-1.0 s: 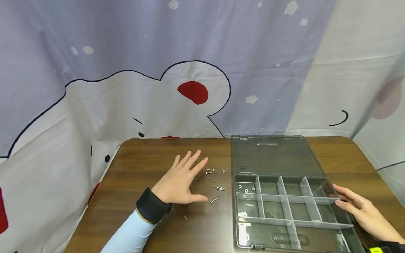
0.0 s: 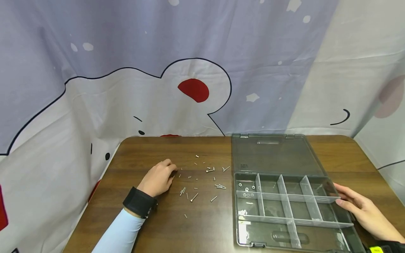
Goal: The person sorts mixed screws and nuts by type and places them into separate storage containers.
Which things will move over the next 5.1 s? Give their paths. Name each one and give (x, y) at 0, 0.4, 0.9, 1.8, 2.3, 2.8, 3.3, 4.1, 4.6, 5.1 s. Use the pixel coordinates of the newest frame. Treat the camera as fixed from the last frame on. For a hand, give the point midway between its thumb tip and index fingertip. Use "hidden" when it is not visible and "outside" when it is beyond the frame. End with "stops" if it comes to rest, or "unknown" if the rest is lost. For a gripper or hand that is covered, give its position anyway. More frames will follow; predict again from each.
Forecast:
small silver screw: hidden (174, 174) (176, 172) (224, 180) (251, 192) hidden hidden hidden hidden hidden
left hand: (174, 172) (174, 175) (170, 177) (217, 182) (242, 193) (254, 202) (243, 187) (199, 164) (194, 166) (191, 167)

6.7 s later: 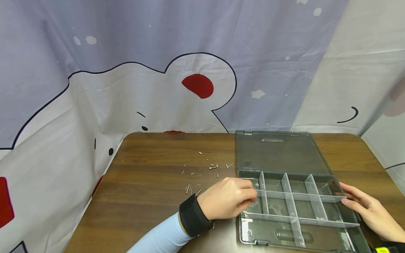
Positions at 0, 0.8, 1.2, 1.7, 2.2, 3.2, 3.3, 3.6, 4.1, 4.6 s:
small silver screw: (183, 171) (183, 171) (183, 172) (183, 173) (183, 173) (198, 170) (201, 170) (215, 172) (215, 177) (215, 182)
left hand: (249, 199) (249, 201) (213, 177) (185, 173) (181, 174) (195, 175) (198, 175) (207, 179) (209, 185) (209, 185)

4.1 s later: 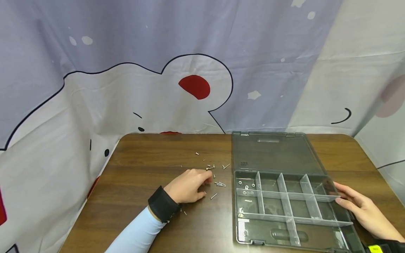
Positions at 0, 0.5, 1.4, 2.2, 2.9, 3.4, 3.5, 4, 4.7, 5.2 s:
small silver screw: (211, 178) (212, 183) (239, 187) (255, 198) hidden hidden hidden hidden hidden hidden
small silver screw: (185, 212) (185, 212) (185, 212) (185, 212) (185, 212) (185, 212) (185, 212) (187, 214) (194, 207) (218, 199)
left hand: (205, 186) (205, 186) (229, 189) (244, 196) (243, 207) (206, 203) (200, 204) (183, 213) (186, 209) (208, 199)

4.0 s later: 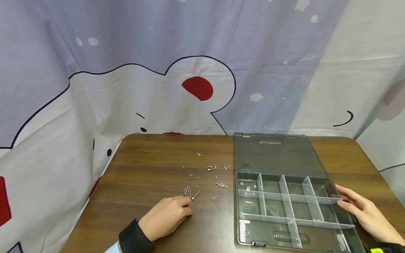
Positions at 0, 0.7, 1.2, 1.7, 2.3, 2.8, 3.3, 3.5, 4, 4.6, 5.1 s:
small silver screw: (189, 214) (196, 208) (220, 199) (247, 201) hidden hidden hidden hidden hidden hidden hidden
left hand: (185, 213) (187, 209) (210, 199) (237, 198) (255, 211) (231, 203) (207, 183) (199, 184) (196, 185) stops

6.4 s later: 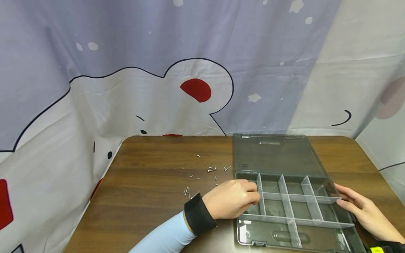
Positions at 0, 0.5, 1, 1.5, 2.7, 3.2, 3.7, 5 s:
thin silver screw: (185, 190) (185, 190) (185, 190) (185, 190) (185, 190) (186, 189) (188, 187) (208, 186)
left hand: (249, 200) (261, 205) (250, 208) (220, 198) (186, 187) (186, 187) (185, 186) (203, 186)

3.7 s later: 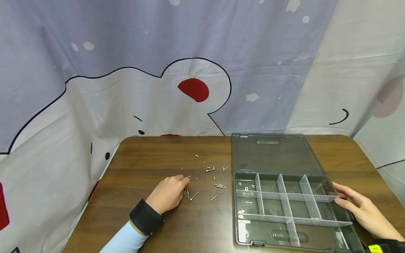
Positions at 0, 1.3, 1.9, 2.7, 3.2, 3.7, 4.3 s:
thin silver screw: (186, 187) (207, 186) (250, 197) hidden hidden hidden hidden
left hand: (183, 186) (202, 186) (238, 195) (259, 202) (234, 186) (205, 173) (195, 188)

